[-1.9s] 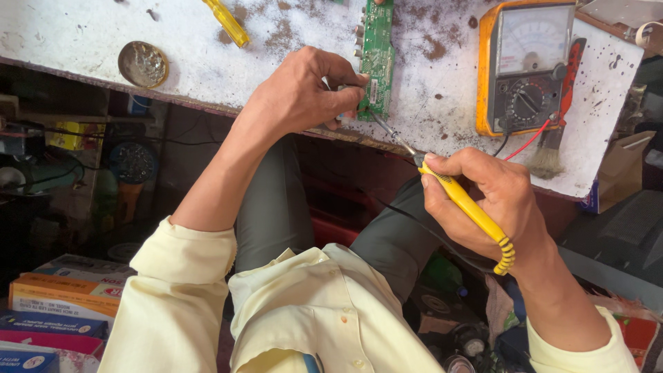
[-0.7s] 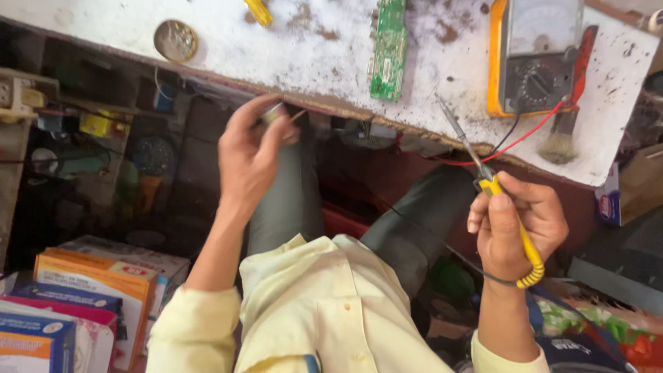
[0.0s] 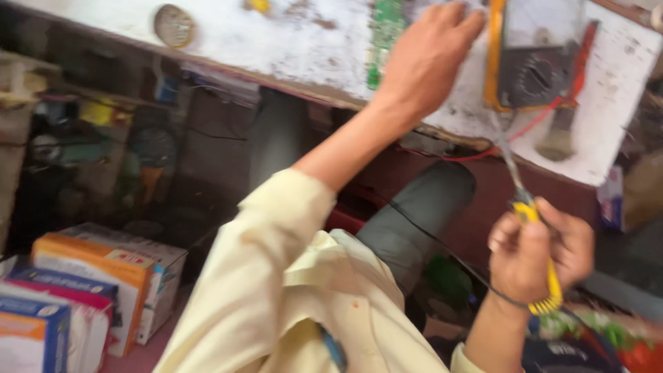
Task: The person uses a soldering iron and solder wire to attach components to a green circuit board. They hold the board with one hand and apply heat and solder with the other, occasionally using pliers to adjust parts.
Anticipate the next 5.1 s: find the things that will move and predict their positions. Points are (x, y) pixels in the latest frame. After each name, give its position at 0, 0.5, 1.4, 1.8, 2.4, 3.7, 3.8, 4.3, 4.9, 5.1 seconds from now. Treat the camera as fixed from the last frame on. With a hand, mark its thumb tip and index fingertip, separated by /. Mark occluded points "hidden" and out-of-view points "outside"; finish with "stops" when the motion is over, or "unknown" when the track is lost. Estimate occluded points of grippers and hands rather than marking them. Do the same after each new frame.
yellow soldering iron: (525, 210) (507, 211) (463, 187) (430, 172) (401, 171) (398, 153) stops
long green circuit board: (383, 39) (383, 39) (359, 34) (359, 79) (358, 85) (358, 87) (356, 87) (363, 87) (364, 83) (365, 81)
white solder wire spool: (378, 74) (464, 52) stops
left hand: (461, 44)/(479, 19) (302, 45)/(293, 26) (353, 92)/(321, 53) (298, 121)/(307, 96) (300, 129)/(313, 119) (295, 118)/(313, 117) (295, 117)/(314, 116) (302, 115)/(318, 115) (307, 120)/(314, 113) (310, 118)/(317, 112)
right hand: (537, 227)/(538, 216) (520, 226)/(519, 215) (477, 201)/(476, 184) (444, 182)/(444, 164) (419, 173)/(409, 165) (415, 154)/(401, 143) stops

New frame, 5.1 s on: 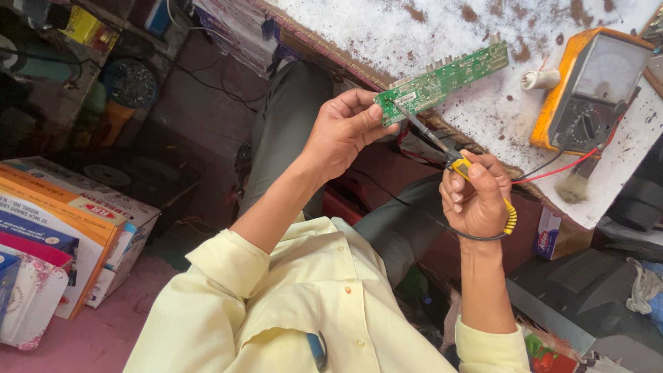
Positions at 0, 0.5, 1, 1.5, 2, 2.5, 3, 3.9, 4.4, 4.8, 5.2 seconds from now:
yellow soldering iron: (460, 165) (457, 169) (518, 157) (480, 104) (483, 100) (490, 106) (477, 95) (460, 85) (520, 112) (507, 216) (472, 211)
long green circuit board: (441, 83) (440, 84) (466, 89) (464, 98) (463, 97) (469, 99) (459, 98) (444, 78) (445, 77) (448, 80) (453, 79)
left hand: (378, 107)/(385, 102) (377, 107)/(384, 103) (404, 146)/(413, 127) (408, 151)/(421, 131) (409, 149)/(419, 127) (418, 156)/(430, 129) (413, 148)/(420, 121) (387, 98)/(419, 114) (399, 107)/(426, 118) (408, 113)/(434, 121) (409, 115)/(432, 119)
right hand: (477, 170)/(468, 156) (474, 174)/(466, 159) (519, 194)/(512, 168) (455, 123)/(464, 111) (453, 121)/(470, 110) (458, 122)/(479, 112) (449, 116)/(464, 101) (438, 105)/(447, 89) (514, 144)/(514, 113) (533, 225)/(518, 203) (490, 221)/(483, 203)

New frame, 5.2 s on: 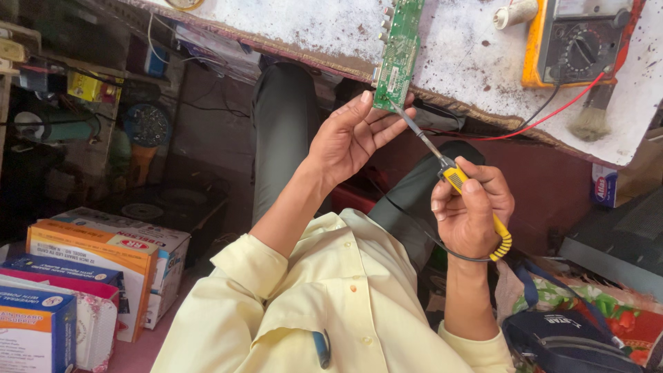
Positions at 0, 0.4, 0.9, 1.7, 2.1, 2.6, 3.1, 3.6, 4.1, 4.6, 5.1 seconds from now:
yellow soldering iron: (453, 176) (450, 177) (442, 177) (443, 176) (443, 178) (437, 183) (434, 185) (446, 185) (445, 184) (447, 183) (444, 194)
long green circuit board: (400, 45) (400, 45) (399, 43) (412, 41) (413, 42) (412, 44) (413, 45) (413, 49) (414, 48) stops
left hand: (364, 93)/(393, 91) (366, 95)/(388, 93) (370, 95)/(389, 92) (371, 92)/(395, 92) (373, 93)/(394, 94) (373, 95)/(395, 97) (373, 95)/(393, 98) (373, 99)/(397, 100) (375, 101)/(398, 100) (377, 101)/(398, 100) (382, 103)/(397, 103)
right hand: (473, 183)/(463, 165) (469, 185)/(459, 167) (458, 183)/(448, 166) (463, 183)/(447, 169) (463, 183)/(446, 169) (455, 190)/(443, 174) (447, 195)/(442, 175) (468, 193)/(453, 177) (465, 189)/(451, 174) (468, 186)/(453, 172) (456, 202)/(453, 184)

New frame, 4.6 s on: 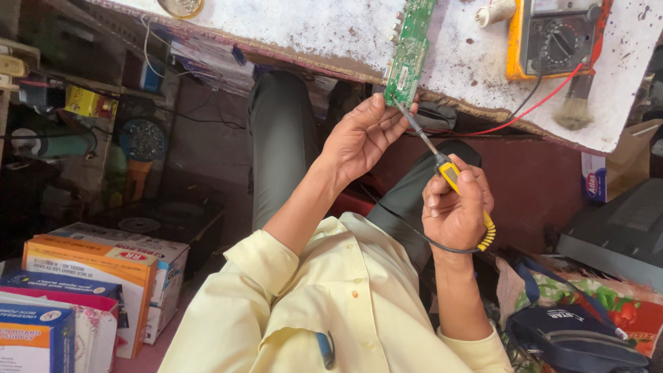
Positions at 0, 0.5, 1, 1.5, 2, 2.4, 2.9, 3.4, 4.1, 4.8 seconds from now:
yellow soldering iron: (448, 172) (444, 182) (442, 183) (435, 180) (466, 183) (468, 174) (467, 176) (466, 173) (422, 100) (449, 81)
long green circuit board: (410, 44) (413, 43) (415, 45) (422, 47) (414, 43) (417, 42) (421, 41) (416, 36) (372, 21) (396, 30)
left hand: (376, 96)/(396, 95) (381, 99)/(395, 98) (388, 100)/(401, 101) (393, 104)/(405, 104) (393, 101)/(407, 97) (395, 104)/(412, 94) (403, 104)/(412, 101) (419, 110)/(419, 99) (391, 95)/(387, 88) (323, 122)/(318, 104)
right hand: (468, 174)/(453, 161) (457, 189)/(453, 172) (452, 189)/(451, 173) (439, 183)/(444, 169) (479, 189)/(479, 176) (489, 174)/(475, 167) (485, 176)/(473, 164) (483, 170)/(467, 161) (392, 108)/(401, 102) (416, 92)/(436, 90)

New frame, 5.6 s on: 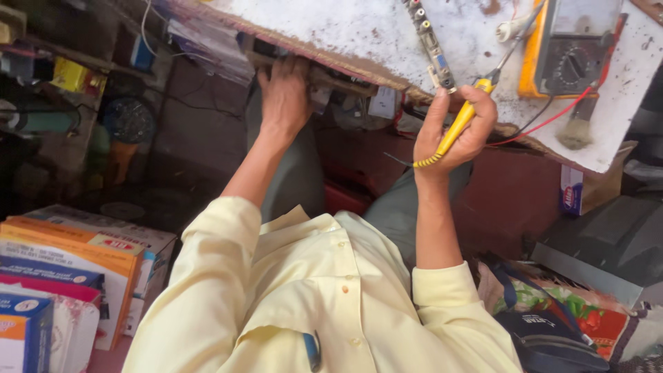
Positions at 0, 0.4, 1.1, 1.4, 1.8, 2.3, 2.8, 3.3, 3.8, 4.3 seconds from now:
yellow soldering iron: (482, 88) (482, 86) (483, 86) (481, 88) (485, 91) (483, 90) (485, 95) (512, 104) (479, 68) (474, 84)
long green circuit board: (427, 31) (432, 39) (433, 37) (433, 30) (431, 21) (418, 25) (418, 30) (412, 33) (418, 38) (404, 37)
red plastic pry tool: hidden hidden hidden hidden hidden (349, 116) (351, 108) (353, 99) (355, 89) (381, 77)
wooden tool drawer: (311, 70) (296, 75) (317, 78) stops
left hand: (306, 88)/(306, 61) (289, 98)/(288, 81) (306, 72)/(307, 71) (313, 70)/(310, 58) (321, 69)/(308, 64) (335, 102)/(337, 97) (410, 39)/(391, 25) (390, 37)/(372, 32) (344, 83)/(350, 69) (410, 70)/(391, 73)
right hand: (442, 94)/(466, 91) (445, 92)/(466, 89) (446, 91)/(468, 88) (444, 90)/(468, 91) (443, 92)/(471, 94) (443, 92)/(469, 93) (439, 99)/(469, 96) (481, 124)/(493, 104) (430, 94)/(456, 73) (418, 104)/(451, 85)

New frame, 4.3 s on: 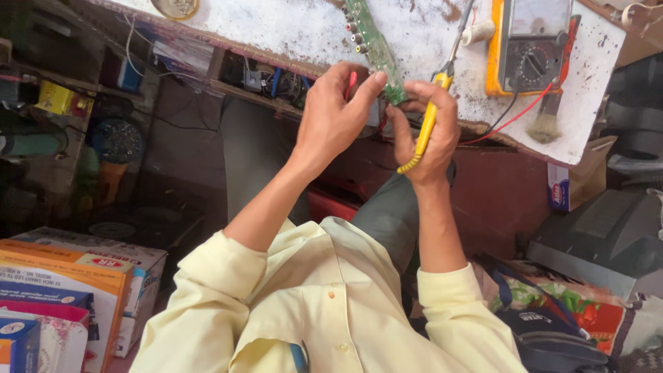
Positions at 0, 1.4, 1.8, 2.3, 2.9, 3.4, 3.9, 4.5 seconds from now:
yellow soldering iron: (441, 82) (429, 62) (429, 64) (431, 64) (429, 66) (436, 10) (426, 40) (391, 58)
long green circuit board: (371, 41) (342, 70) (357, 72) (361, 73) (360, 74) (374, 48) (395, 39) (373, 47)
red plastic pry tool: (352, 81) (292, 57) (341, 63) (354, 63) (360, 71) outside (300, 39) (285, 64)
left hand: (378, 72)/(362, 76) (297, 66)/(300, 53) (317, 72)/(336, 45) (325, 78)/(347, 48) (336, 78)/(349, 56) (331, 23)/(327, 16) (321, 54)/(317, 59) (321, 78)/(321, 76)
right hand: (390, 105)/(419, 85) (399, 85)/(405, 76) (401, 87)/(406, 77) (401, 85)/(406, 75) (398, 86)/(405, 74) (403, 54)/(412, 32) (375, 76)/(399, 50) (353, 97)/(371, 68)

